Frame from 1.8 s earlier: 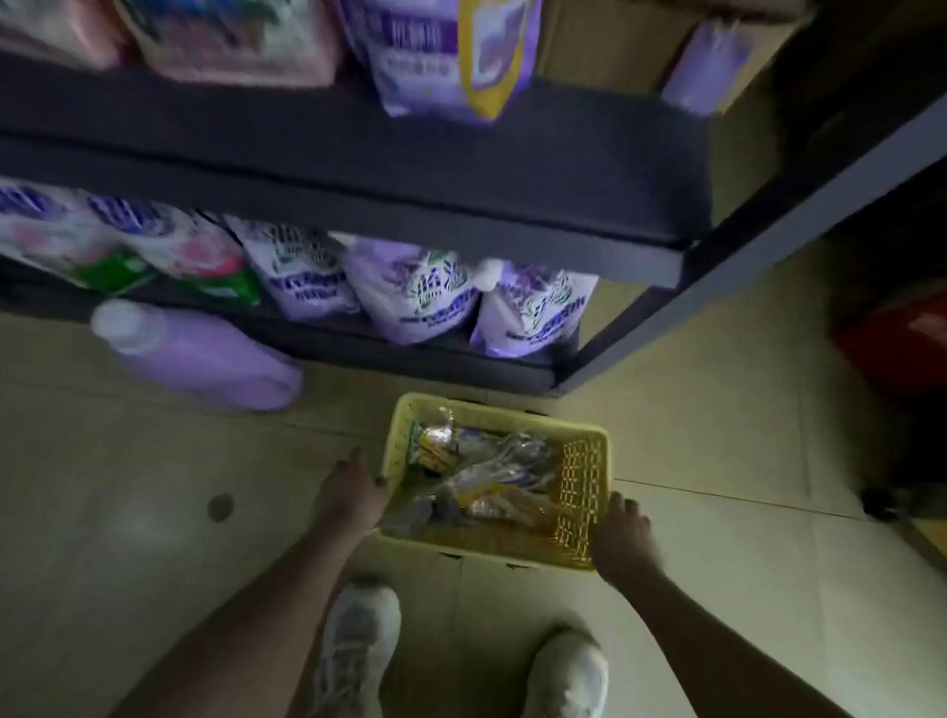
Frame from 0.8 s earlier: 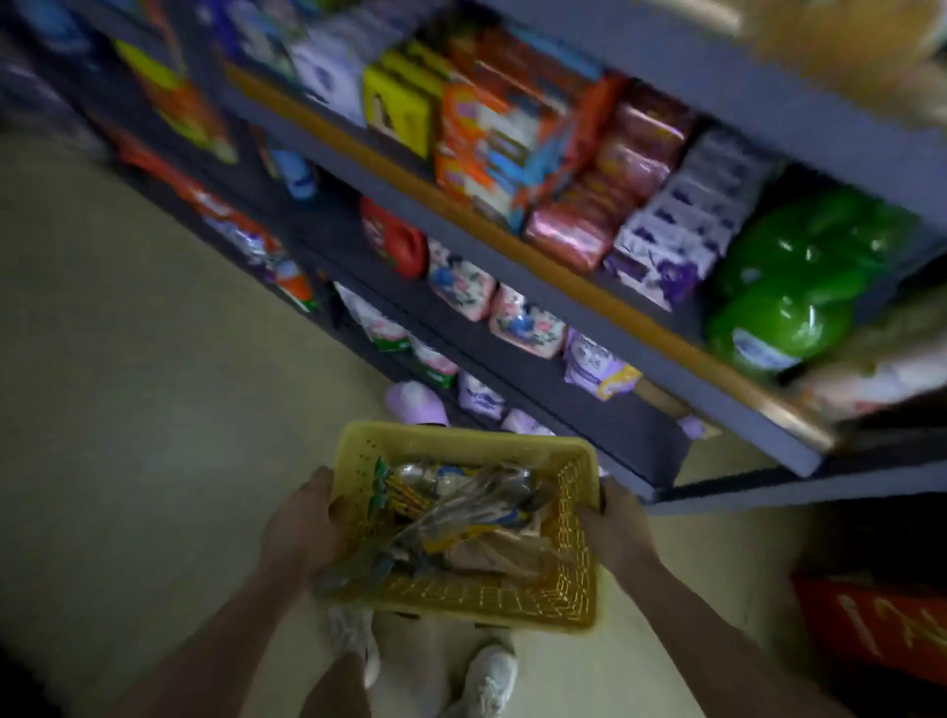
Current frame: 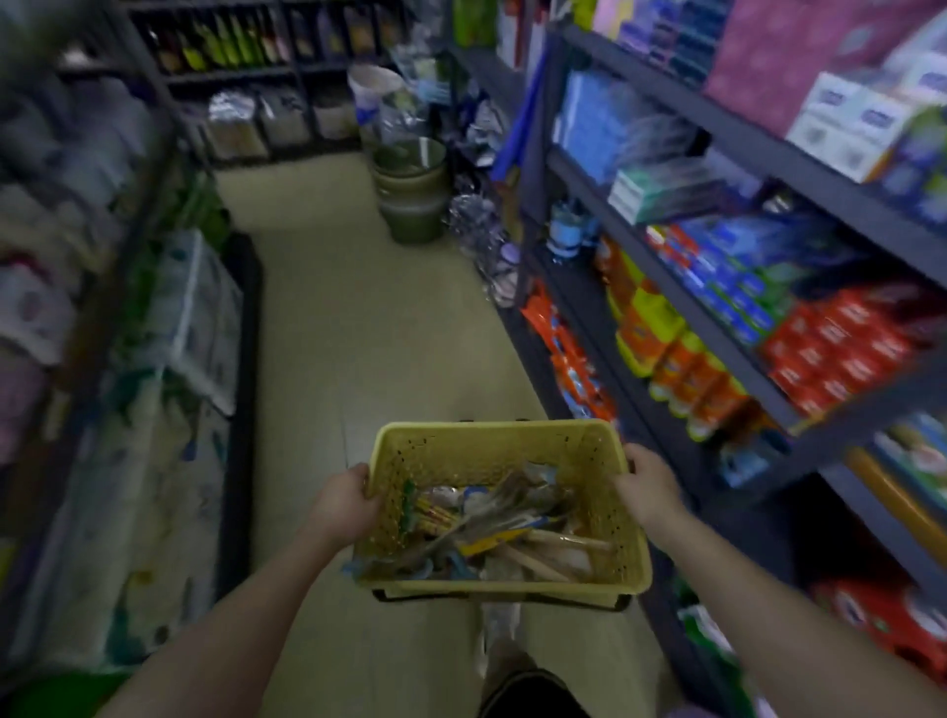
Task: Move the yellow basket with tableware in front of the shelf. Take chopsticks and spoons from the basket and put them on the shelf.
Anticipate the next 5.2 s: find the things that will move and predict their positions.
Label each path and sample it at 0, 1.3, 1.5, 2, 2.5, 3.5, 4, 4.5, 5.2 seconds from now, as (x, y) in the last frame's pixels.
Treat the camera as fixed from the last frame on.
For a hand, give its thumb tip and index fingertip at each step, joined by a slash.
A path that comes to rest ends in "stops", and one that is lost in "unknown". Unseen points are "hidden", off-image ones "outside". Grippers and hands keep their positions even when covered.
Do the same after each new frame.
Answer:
yellow plastic basket: (500, 511) (353, 115) (354, 94) (373, 88) (411, 130) (409, 149) stops
left hand: (378, 494)/(376, 488) (303, 100)/(301, 104) (307, 79)/(305, 82) (348, 64)/(347, 62) (401, 103)/(402, 104) (401, 130)/(404, 133) (408, 155)/(423, 159) (408, 155)/(410, 160) (396, 60)/(392, 65)
right hand: (603, 481)/(601, 481) (395, 99)/(395, 96) (394, 81)/(393, 78) (405, 89)/(404, 91) (427, 144)/(425, 139) (404, 166)/(413, 162) (408, 170)/(416, 167) (410, 174)/(418, 175) (393, 86)/(394, 91)

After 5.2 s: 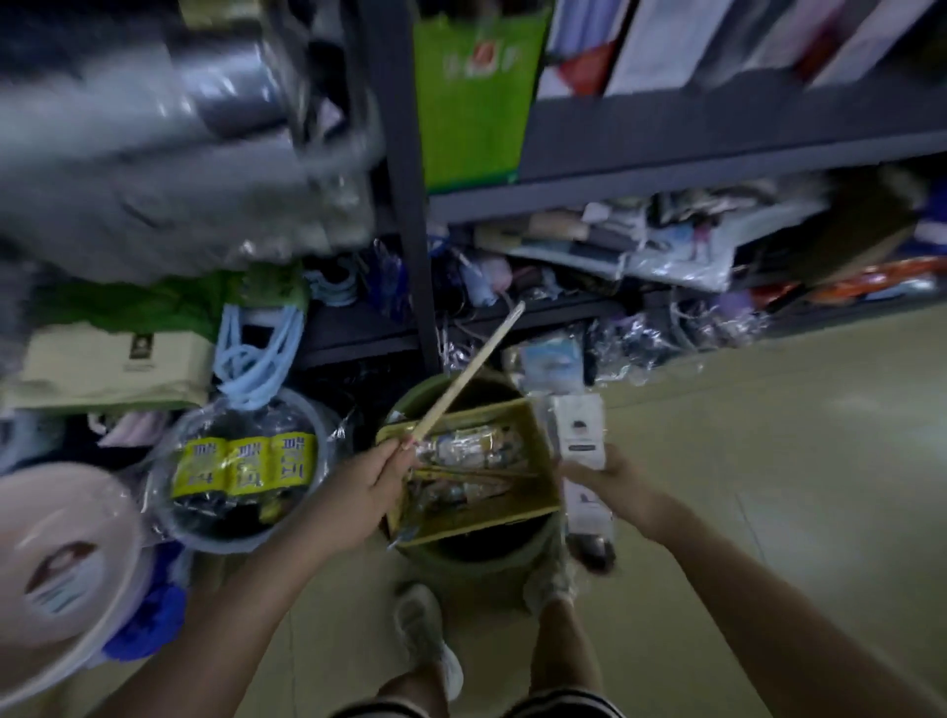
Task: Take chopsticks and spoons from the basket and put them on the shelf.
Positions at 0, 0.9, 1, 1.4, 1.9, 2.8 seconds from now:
single pack of long chopsticks: (462, 382) outside outside hidden outside outside
bunch of white-label spoon packs: (580, 459) outside outside outside outside outside
left hand: (413, 448)/(417, 472) outside outside outside outside outside
right hand: (556, 468)/(552, 470) outside outside outside outside outside

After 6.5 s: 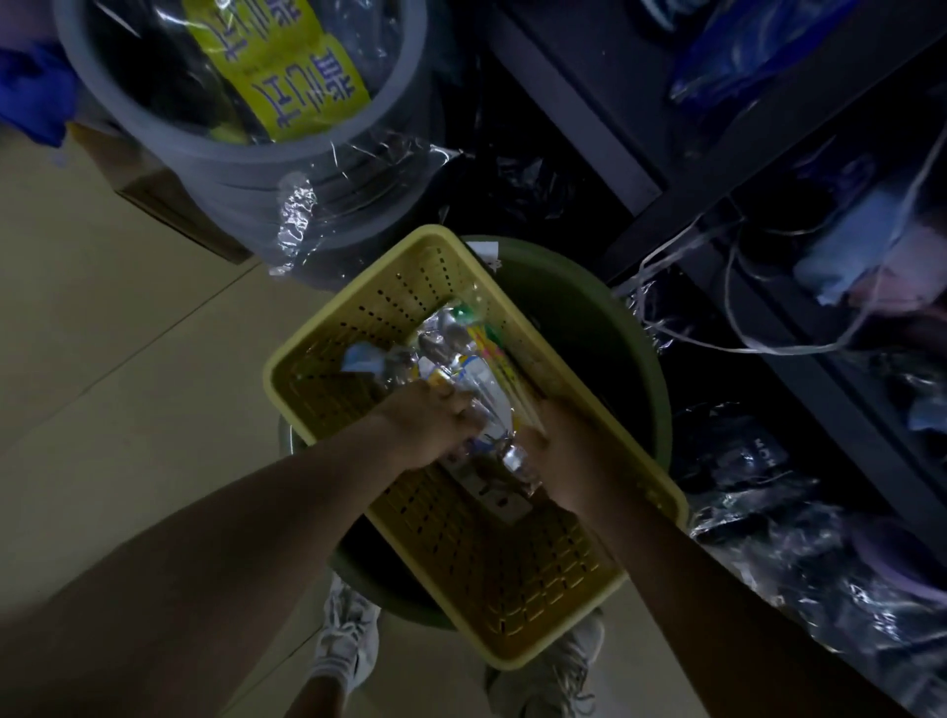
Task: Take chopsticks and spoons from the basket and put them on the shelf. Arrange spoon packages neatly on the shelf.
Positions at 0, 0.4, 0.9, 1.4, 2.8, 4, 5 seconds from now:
white-label spoon packs with blue tab: (466, 452) (445, 436) (498, 488) hidden hidden hidden hidden
bunch of chopstick packs: (511, 382) (519, 394) (847, 462) hidden hidden hidden hidden
left hand: (448, 436)/(482, 412) (448, 446)/(450, 428) (530, 453)/(501, 468) unknown
right hand: (519, 421)/(528, 414) (527, 425)/(533, 416) (711, 492)/(742, 539) unknown

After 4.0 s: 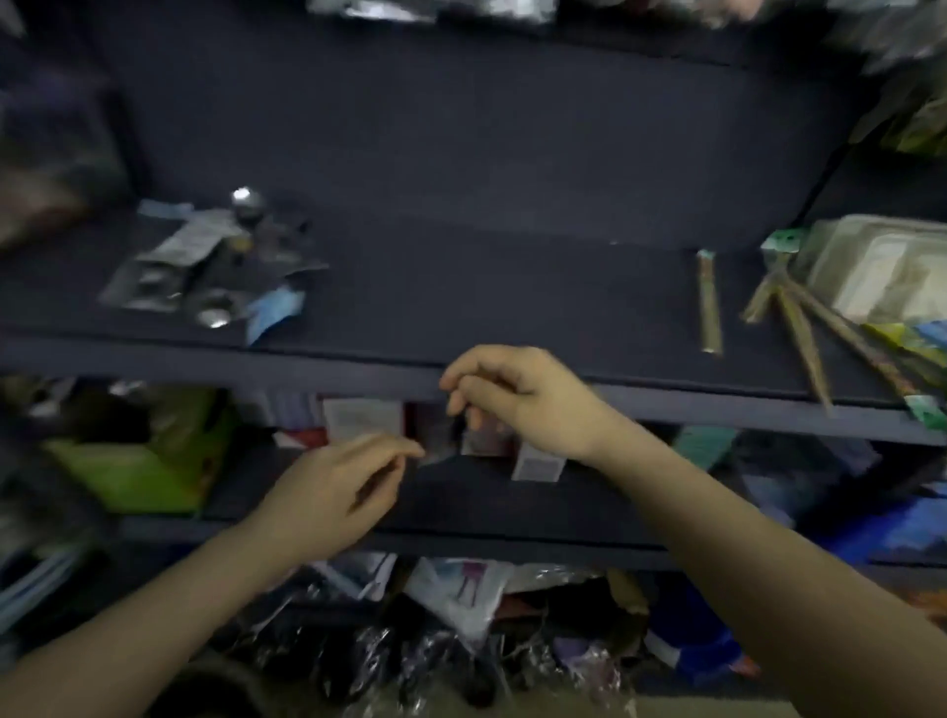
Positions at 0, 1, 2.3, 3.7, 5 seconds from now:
yellow-card spoon pack: hidden hidden outside (157, 250) hidden
white-label spoon pack: hidden hidden outside (314, 259) hidden
left hand: (404, 477)/(423, 460) outside outside (146, 286)/(173, 256) outside
right hand: (466, 378)/(446, 389) outside outside (308, 234)/(319, 245) (93, 712)/outside

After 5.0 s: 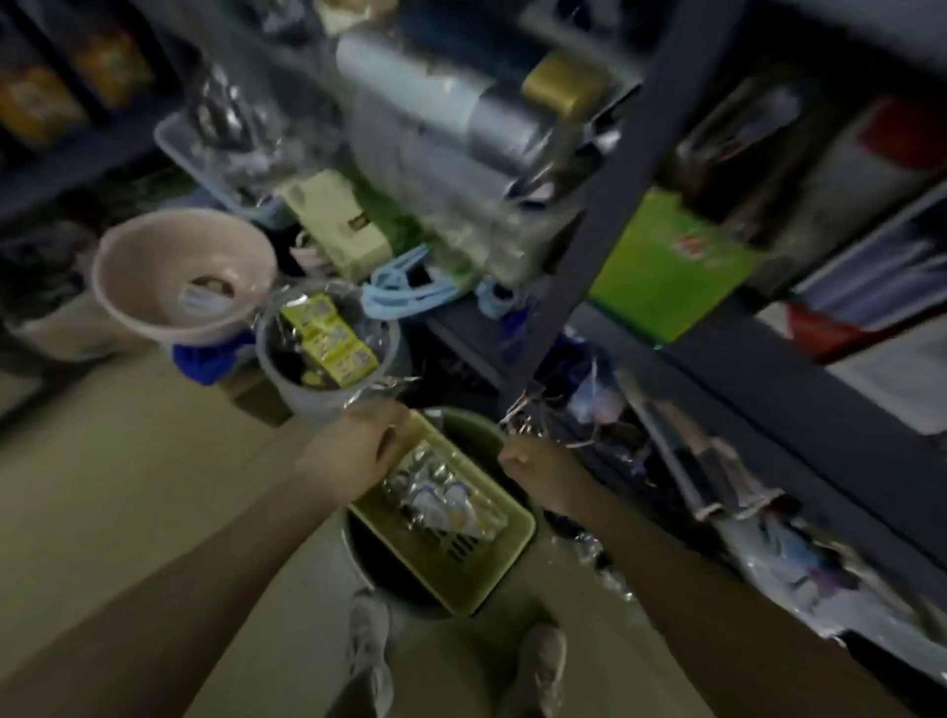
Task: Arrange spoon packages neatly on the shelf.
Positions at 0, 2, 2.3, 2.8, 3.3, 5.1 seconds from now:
yellow-card spoon pack: hidden (433, 482) (441, 412) outside outside hidden
bunch of yellow-card spoon packs: hidden (477, 459) (579, 381) hidden outside hidden
left hand: (389, 440)/(398, 435) (401, 481)/(394, 475) (413, 432)/(388, 444) outside outside (405, 487)/(408, 464)
right hand: (504, 460)/(517, 483) (477, 477)/(470, 461) (561, 403)/(562, 409) unknown

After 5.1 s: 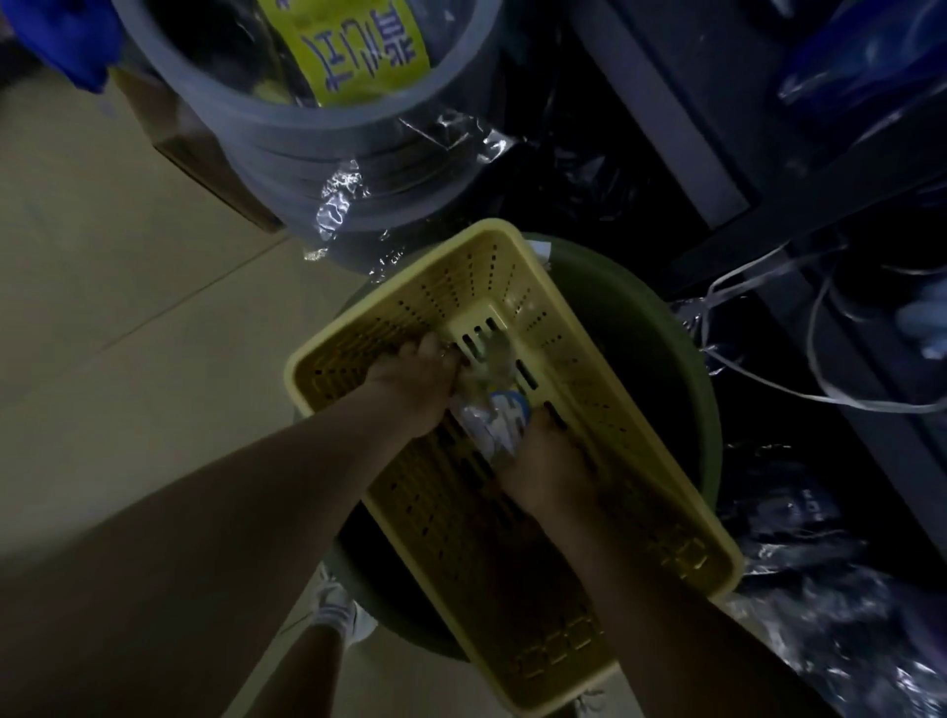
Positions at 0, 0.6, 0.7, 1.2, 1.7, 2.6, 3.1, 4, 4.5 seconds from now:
yellow-card spoon pack: hidden (481, 409) (492, 430) (502, 422) hidden hidden hidden hidden hidden
pair of yellow-card spoon packs: (503, 407) (541, 417) (542, 415) (590, 424) hidden hidden hidden hidden hidden
left hand: (437, 386)/(452, 343) (458, 408)/(471, 354) (462, 423)/(463, 378) (456, 346)/(442, 348) unknown
right hand: (502, 445)/(530, 421) (538, 439)/(537, 463) (539, 440)/(538, 458) (566, 472)/(558, 510) unknown

